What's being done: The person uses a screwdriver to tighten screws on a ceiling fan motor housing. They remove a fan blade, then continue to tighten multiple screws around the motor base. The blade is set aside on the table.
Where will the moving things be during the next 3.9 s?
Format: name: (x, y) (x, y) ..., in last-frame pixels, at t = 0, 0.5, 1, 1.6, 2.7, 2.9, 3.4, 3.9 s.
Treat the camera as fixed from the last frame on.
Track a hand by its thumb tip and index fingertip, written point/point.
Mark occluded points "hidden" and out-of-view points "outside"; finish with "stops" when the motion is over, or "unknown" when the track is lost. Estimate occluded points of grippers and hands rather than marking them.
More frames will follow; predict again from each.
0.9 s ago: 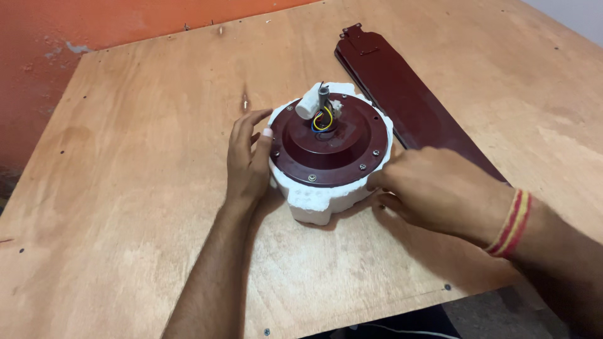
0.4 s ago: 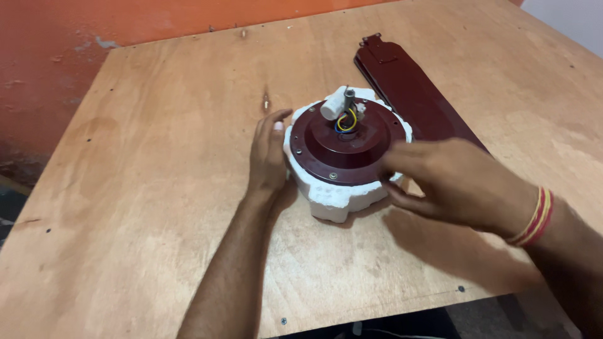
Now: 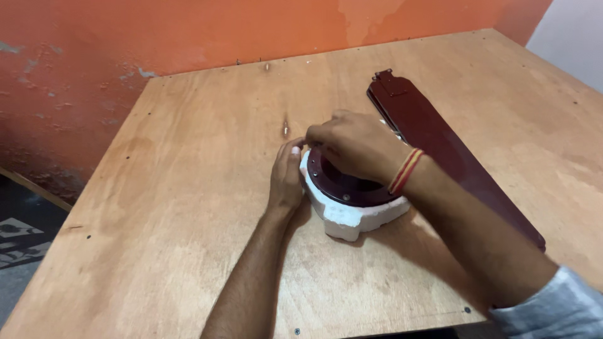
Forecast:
green-handled screwdriver: hidden hidden hidden hidden (325, 133) (324, 132) (322, 135) (310, 141)
left hand: (294, 147)/(307, 138) (290, 146)/(303, 139) (291, 147)/(305, 140) (290, 146)/(305, 139) (308, 162)/(317, 155) (306, 163)/(315, 154) (310, 161)/(311, 156) (310, 159)/(314, 152)
right hand: (319, 149)/(313, 144) (313, 149)/(304, 147) (314, 152)/(311, 154) (309, 155)/(312, 148) (320, 119)/(322, 109) (320, 119)/(321, 110) (315, 123)/(319, 114) (304, 132)/(289, 106)

